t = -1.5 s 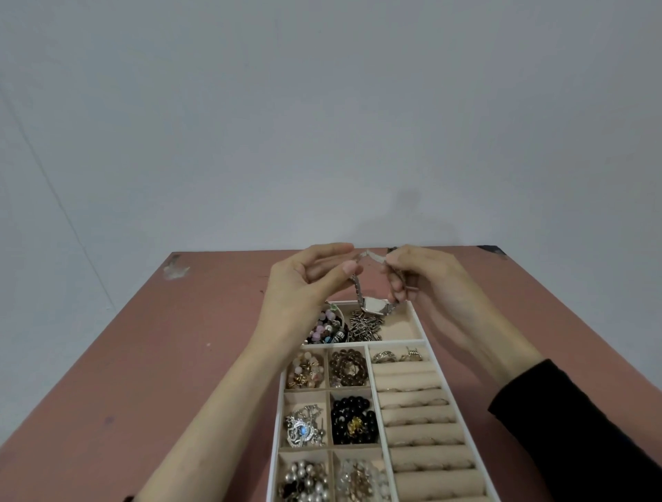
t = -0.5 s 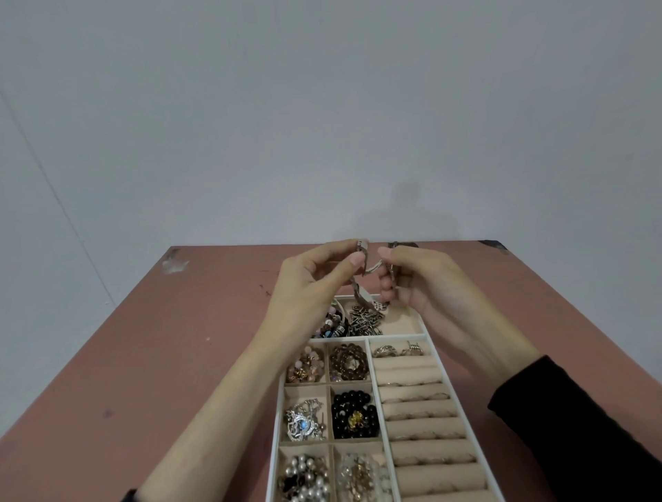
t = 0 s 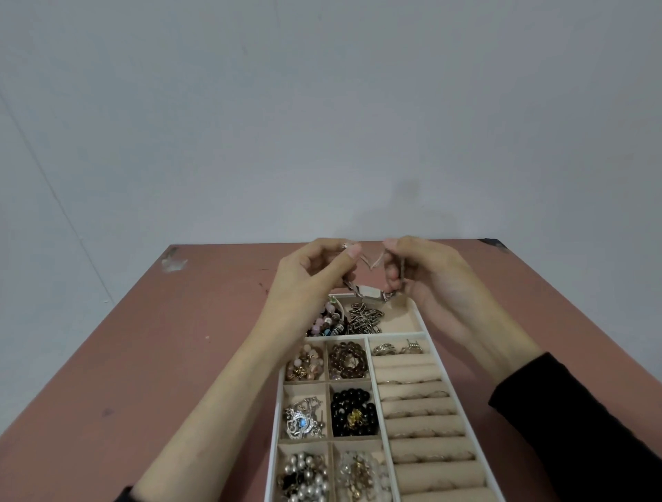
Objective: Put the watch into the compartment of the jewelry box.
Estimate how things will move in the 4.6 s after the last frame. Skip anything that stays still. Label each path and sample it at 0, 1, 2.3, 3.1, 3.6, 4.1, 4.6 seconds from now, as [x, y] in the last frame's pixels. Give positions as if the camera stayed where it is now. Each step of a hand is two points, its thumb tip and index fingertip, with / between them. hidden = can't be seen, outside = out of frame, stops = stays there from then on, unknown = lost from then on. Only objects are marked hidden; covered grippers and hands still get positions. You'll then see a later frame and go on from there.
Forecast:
silver rectangular-faced watch: [370, 291] [370, 294] [375, 289] [369, 287] [372, 293] [367, 293] [351, 291]
left hand: [358, 249]/[364, 249] [362, 252]/[368, 235] [373, 265]/[378, 283] [363, 259]/[360, 272] [365, 267]/[372, 259] [377, 264]/[376, 261] [345, 244]/[357, 251]
right hand: [384, 246]/[384, 262] [379, 248]/[391, 272] [409, 235]/[409, 246] [379, 258]/[384, 269] [369, 269]/[370, 280] [371, 264]/[358, 275] [370, 284]/[353, 264]

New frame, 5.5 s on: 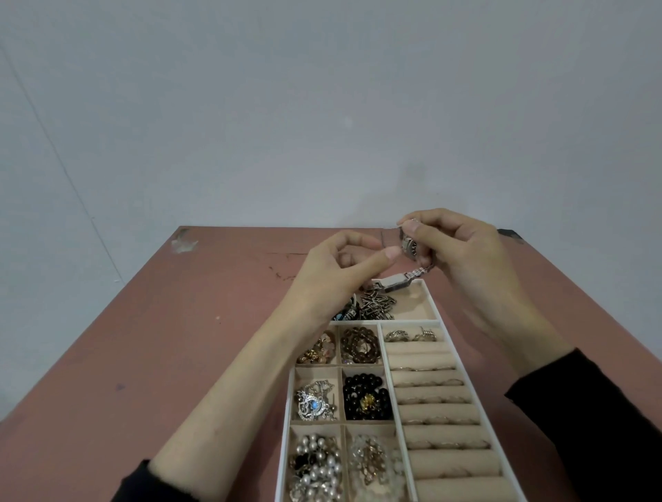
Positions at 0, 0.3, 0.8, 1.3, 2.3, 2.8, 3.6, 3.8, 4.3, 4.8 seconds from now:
silver rectangular-faced watch: [395, 278] [396, 278] [383, 291] [381, 294] [425, 287] [398, 283] [401, 294] stops
silver watch with round black dial: [411, 245] [411, 245] [411, 245] [411, 245] [411, 245] [411, 245] [411, 245] [416, 240] [402, 202] [421, 249]
left hand: [398, 252]/[385, 245] [380, 245]/[393, 231] [390, 257]/[371, 237] [389, 245]/[364, 227] [404, 282]/[409, 258] [377, 280]/[373, 272] [361, 261]/[364, 261] [354, 259]/[360, 255] [381, 235]/[376, 220] [373, 241]/[382, 234]
right hand: [404, 224]/[397, 226] [414, 227]/[409, 236] [393, 240]/[376, 221] [382, 250]/[373, 238] [395, 267]/[395, 271] [400, 287]/[391, 274] [417, 247]/[414, 220] [416, 253]/[417, 245] [409, 198]/[389, 192] [408, 210]/[410, 252]

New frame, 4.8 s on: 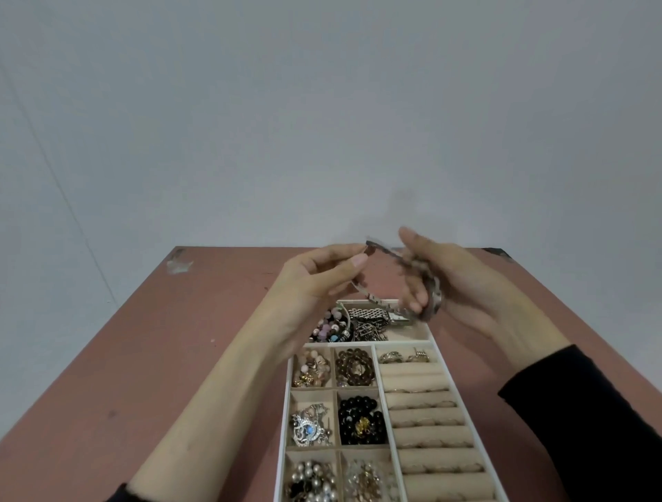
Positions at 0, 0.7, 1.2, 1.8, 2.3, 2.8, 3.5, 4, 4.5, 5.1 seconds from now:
silver watch with round black dial: [409, 285] [389, 293] [377, 304] [401, 293] [363, 279] [390, 316] [397, 334] [322, 340] stops
white jewelry box: [379, 404] [379, 404] [379, 404] [379, 404] [379, 404] [379, 404] [379, 404] [377, 402] [363, 360] [386, 379]
left hand: [366, 265]/[374, 257] [376, 265]/[369, 286] [357, 243]/[373, 273] [389, 279]/[383, 247] [341, 260]/[346, 261] [376, 295]/[368, 296] [381, 314]/[373, 306] [373, 298]/[367, 302] [284, 302]/[275, 317] [278, 329]/[289, 321]
right hand: [399, 236]/[402, 276] [383, 248]/[396, 273] [366, 263]/[378, 276] [391, 247]/[393, 264] [377, 282]/[364, 265] [403, 306]/[412, 320] [414, 324]/[408, 319] [427, 292]/[426, 298] [464, 298]/[458, 297] [469, 332]/[446, 305]

